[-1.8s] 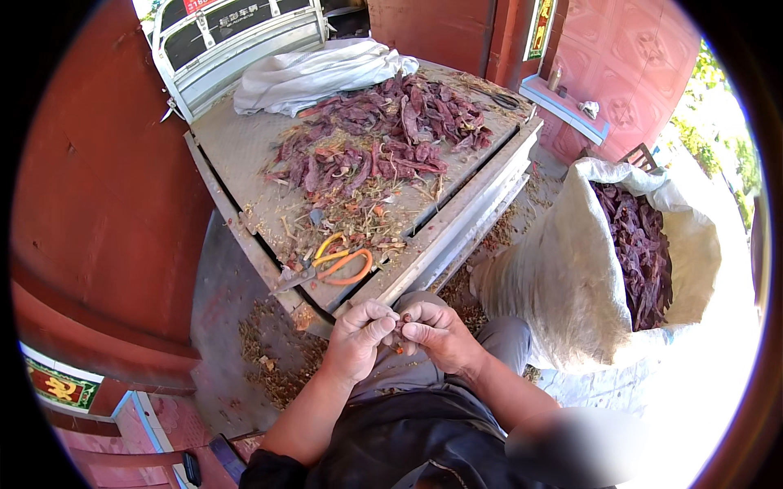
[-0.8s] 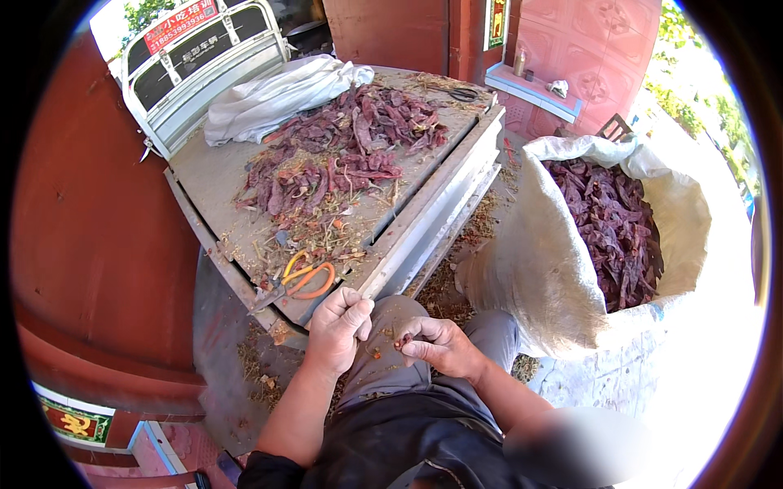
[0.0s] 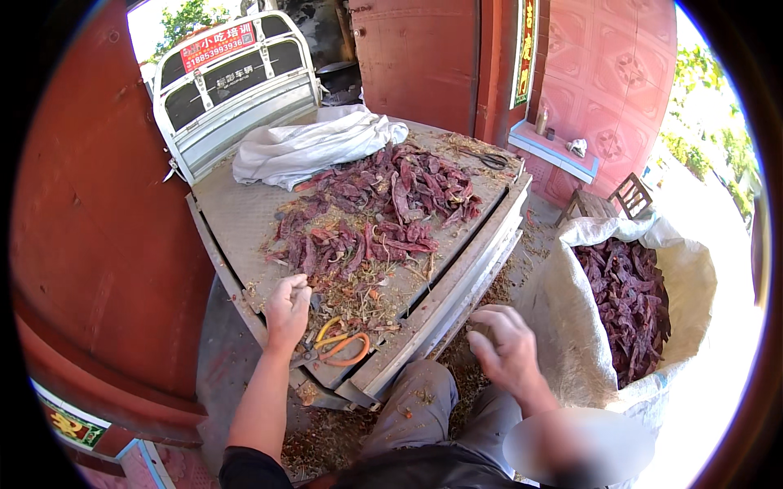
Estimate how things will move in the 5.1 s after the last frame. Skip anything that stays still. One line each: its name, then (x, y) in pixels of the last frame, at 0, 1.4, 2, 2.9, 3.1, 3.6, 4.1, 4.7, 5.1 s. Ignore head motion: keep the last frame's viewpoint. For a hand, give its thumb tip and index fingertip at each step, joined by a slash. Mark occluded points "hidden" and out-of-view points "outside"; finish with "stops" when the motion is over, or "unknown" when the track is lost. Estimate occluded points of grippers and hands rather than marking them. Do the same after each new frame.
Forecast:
wide dried red chili pepper: hidden hidden (313, 307) (317, 275) (375, 339) (421, 362) (449, 382) stops
long dried red chili pepper: hidden hidden hidden hidden hidden (312, 289) (312, 289) (313, 293) (439, 361)
left hand: (306, 294)/(301, 281) (325, 240)/(326, 234) (297, 272)/(292, 261) (300, 294)/(297, 293) (366, 339)/(363, 327) (413, 377)/(413, 351) (358, 342)/(350, 333) (306, 311)/(306, 307) (400, 381)/(404, 375)
right hand: (486, 336)/(489, 317) (356, 329)/(358, 314) (355, 327)/(355, 311) (384, 347)/(380, 328) (390, 350)/(383, 324) (423, 380)/(429, 366) (440, 389)/(436, 384) (436, 389)/(433, 392) (442, 352)/(426, 357)

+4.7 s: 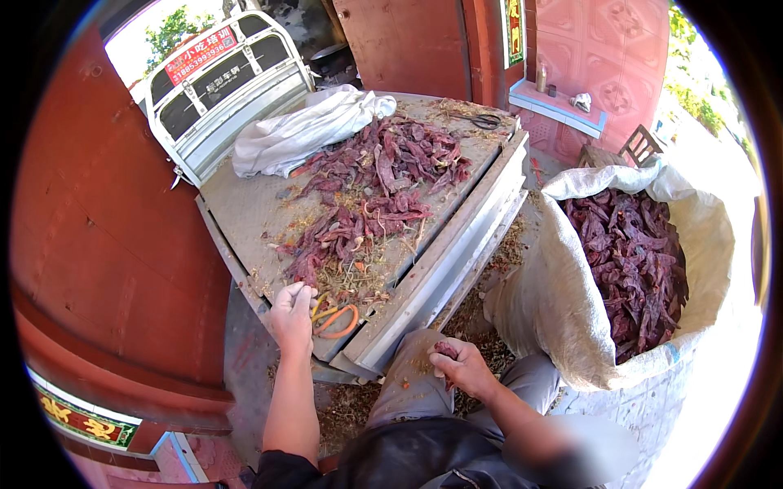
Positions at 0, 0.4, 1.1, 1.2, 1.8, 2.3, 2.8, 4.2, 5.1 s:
long dried red chili pepper: (302, 269) (420, 328) (437, 346) (435, 348) (435, 357) (448, 385) (450, 373) (645, 279) (645, 279)
long dried red chili pepper: hidden hidden hidden hidden hidden hidden hidden (310, 258) (357, 270)
left hand: (303, 288)/(304, 284) (392, 350)/(394, 344) (418, 359)/(411, 353) (419, 359)/(410, 356) (419, 351)/(408, 356) (422, 395)/(402, 390) (429, 365)/(406, 370) (310, 278)/(301, 265) (342, 296)/(335, 268)
right hand: (432, 358)/(431, 361) (432, 320)/(420, 325) (428, 356)/(427, 354) (428, 356)/(427, 353) (424, 333)/(424, 346) (428, 380)/(432, 387) (432, 357)/(439, 366) (515, 374)/(514, 374) (479, 371)/(482, 362)

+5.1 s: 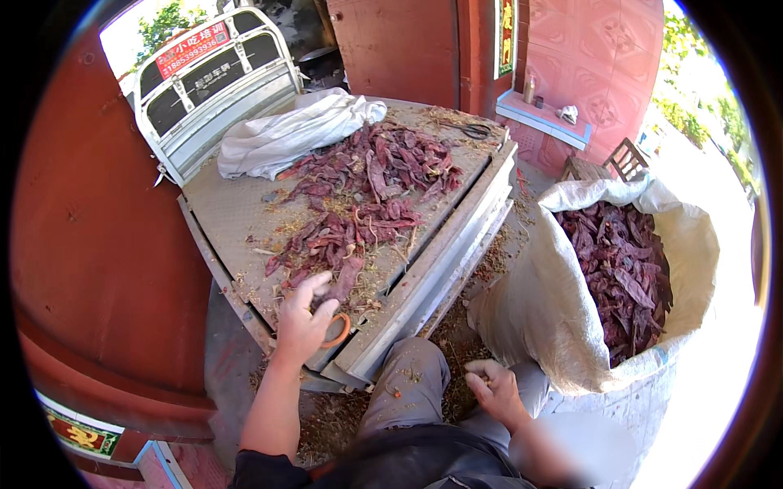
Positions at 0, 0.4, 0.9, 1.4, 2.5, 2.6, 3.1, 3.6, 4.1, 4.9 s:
long dried red chili pepper: (345, 280) (443, 363) (456, 370) (443, 384) (489, 388) (489, 389) (508, 386) hidden hidden hidden
dark dried red chili pepper: hidden (295, 278) (295, 278) (295, 278) (295, 278) (295, 278) hidden hidden hidden (392, 335)
left hand: (330, 306)/(323, 278) (423, 378)/(428, 342) (425, 391)/(414, 382) (423, 393)/(416, 390) (444, 385)/(433, 382) (450, 383)/(437, 378) (296, 276)/(290, 266) (272, 265)/(268, 257) (266, 246)/(266, 237) (383, 343)/(382, 326)
right hand: (469, 379)/(471, 371) (454, 353)/(452, 351) (470, 356)/(477, 335) (442, 396)/(452, 384) (490, 361)/(483, 373) (491, 362)/(484, 374) (517, 367)/(506, 375) (498, 362)/(488, 370) (494, 362)/(482, 366) (486, 345)/(473, 340)

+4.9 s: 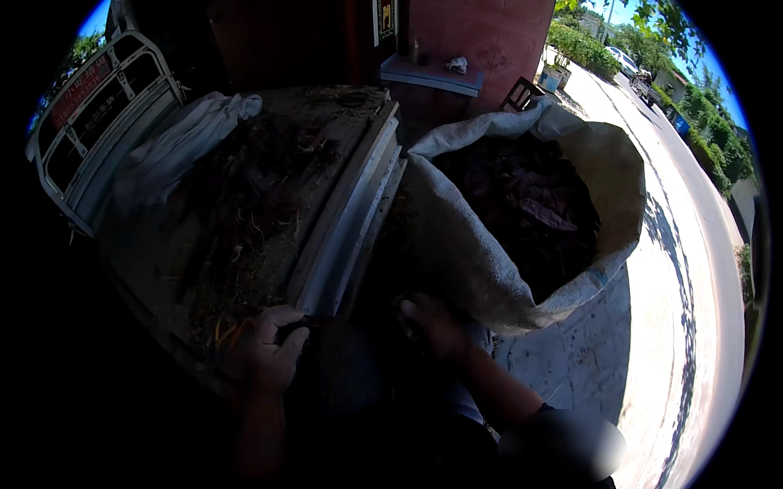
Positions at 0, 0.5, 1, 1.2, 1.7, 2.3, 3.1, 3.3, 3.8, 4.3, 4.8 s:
dark dried red chili pepper: (306, 324) (356, 344) (356, 343) (367, 343) (433, 333) hidden hidden hidden hidden hidden hidden
thin dried red chili pepper: (182, 288) (182, 288) (182, 288) (182, 288) (182, 288) (182, 288) (182, 288) (182, 288) (194, 283) (340, 343) (449, 338)
left hand: (301, 334)/(294, 317) (359, 358)/(350, 326) (361, 352)/(353, 330) (368, 354)/(359, 328) (328, 384)/(324, 365) (327, 417)/(319, 396) (272, 404)/(274, 392) (185, 313)/(183, 306) (187, 297)/(183, 297) (320, 356)/(321, 355) (228, 335)/(225, 331)
right hand: (404, 309)/(393, 308) (376, 351)/(371, 347) (373, 360)/(370, 357) (371, 361)/(369, 356) (434, 344)/(432, 336) (579, 214)/(588, 185) (436, 340)/(435, 345) (447, 333)/(442, 338) (447, 336)/(442, 340) (372, 361)/(369, 334) (443, 331)/(435, 331)

